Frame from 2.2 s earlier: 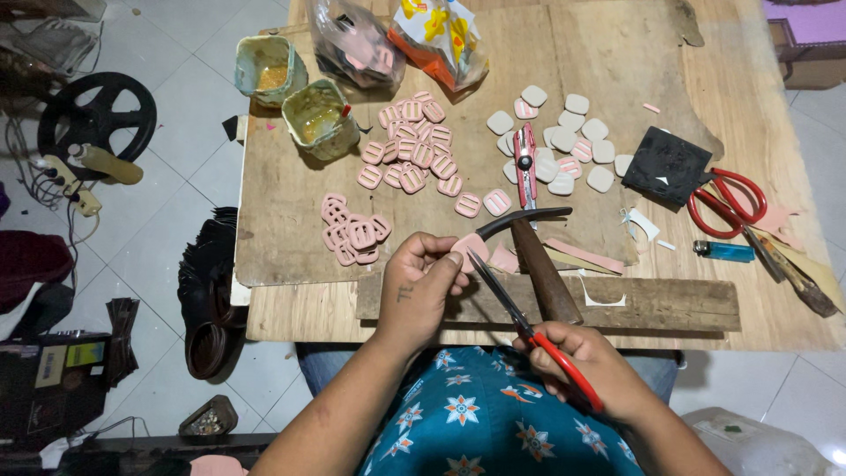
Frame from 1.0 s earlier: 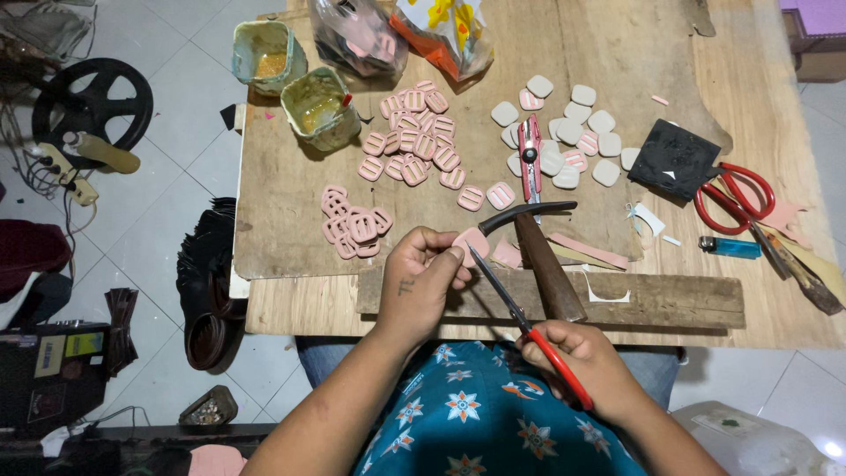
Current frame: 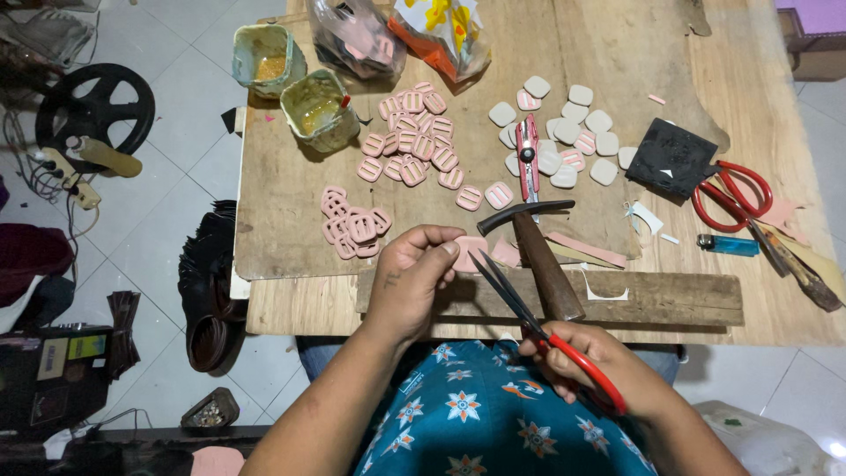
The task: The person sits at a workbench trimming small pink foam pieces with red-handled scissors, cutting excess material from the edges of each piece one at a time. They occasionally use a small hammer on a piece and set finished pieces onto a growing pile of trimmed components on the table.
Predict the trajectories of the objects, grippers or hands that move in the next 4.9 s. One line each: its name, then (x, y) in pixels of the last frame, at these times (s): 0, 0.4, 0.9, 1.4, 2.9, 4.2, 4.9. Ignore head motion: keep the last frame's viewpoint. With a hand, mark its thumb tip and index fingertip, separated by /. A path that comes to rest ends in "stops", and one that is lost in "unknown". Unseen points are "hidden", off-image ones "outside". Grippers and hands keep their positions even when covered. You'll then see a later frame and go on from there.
left hand: (454, 247)/(465, 238) (454, 250)/(464, 242) (451, 249)/(457, 231) (454, 248)/(461, 245) (450, 247)/(453, 238) (452, 248)/(461, 256) (463, 256)/(463, 237)
right hand: (546, 349)/(524, 354) (537, 352)/(524, 354) (532, 360)/(535, 361) (538, 362)/(529, 352) (535, 365)/(536, 360) (534, 352)/(524, 352) (545, 355)/(528, 352)

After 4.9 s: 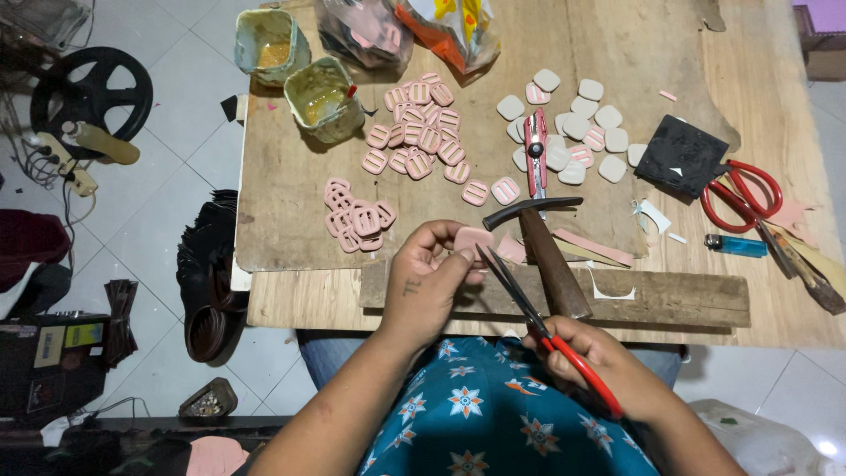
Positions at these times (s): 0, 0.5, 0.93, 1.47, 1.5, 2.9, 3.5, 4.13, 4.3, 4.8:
pink foam-covered buckle piece: (473, 245) (474, 252) (473, 256) (471, 256) (467, 254) (468, 262) (482, 271) (494, 291) (495, 299) (481, 275)
red-handled scissors: (546, 335) (543, 338) (541, 339) (539, 343) (542, 343) (637, 254) stops
small wooden-handled hammer: (543, 250) (543, 250) (543, 250) (543, 250) (543, 250) (541, 236) (557, 307) (550, 339) (555, 344) (569, 319)
left hand: (468, 252)/(468, 232) (451, 240)/(461, 250) (451, 241)/(467, 257) (450, 241)/(462, 254) (447, 240)/(458, 251) (455, 269)/(454, 251) (471, 276)/(472, 266) (474, 289)/(479, 283) (476, 294)/(479, 289) (470, 286)/(467, 278)
right hand: (547, 353)/(530, 350) (542, 357)/(529, 352) (540, 356)/(535, 359) (532, 368)/(545, 370) (538, 367)/(552, 364) (546, 259)/(559, 233) (534, 325)/(531, 300) (514, 342)/(521, 318) (511, 350)/(527, 329) (520, 315)/(541, 306)

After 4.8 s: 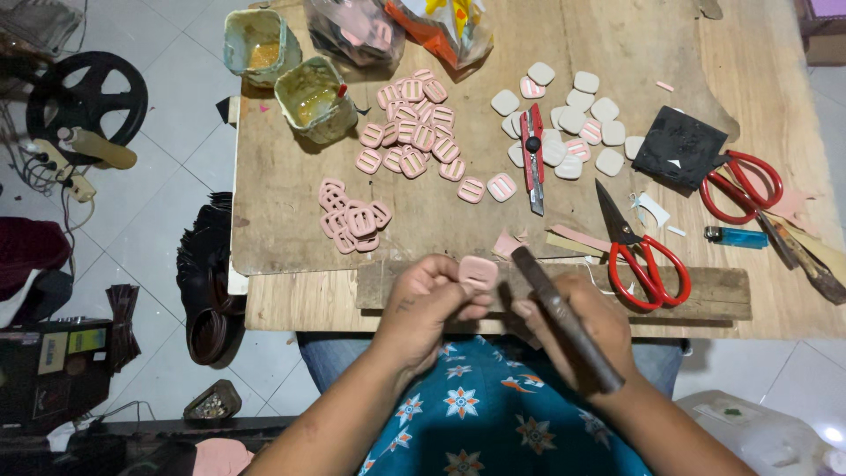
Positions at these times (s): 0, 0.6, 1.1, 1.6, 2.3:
pink foam-covered buckle piece: (478, 274) (513, 299) (489, 278) (503, 299) (474, 284)
small wooden-handled hammer: (566, 317) (583, 292) (542, 340) (553, 353) (567, 282)
left hand: (468, 284)/(464, 276) (493, 301)/(502, 292) (478, 279)/(476, 276) (483, 298)/(487, 298) (466, 306)/(468, 292)
right hand: (519, 313)/(539, 303) (534, 308)/(540, 298) (505, 341)/(518, 323) (505, 342)/(532, 334) (549, 303)/(559, 293)

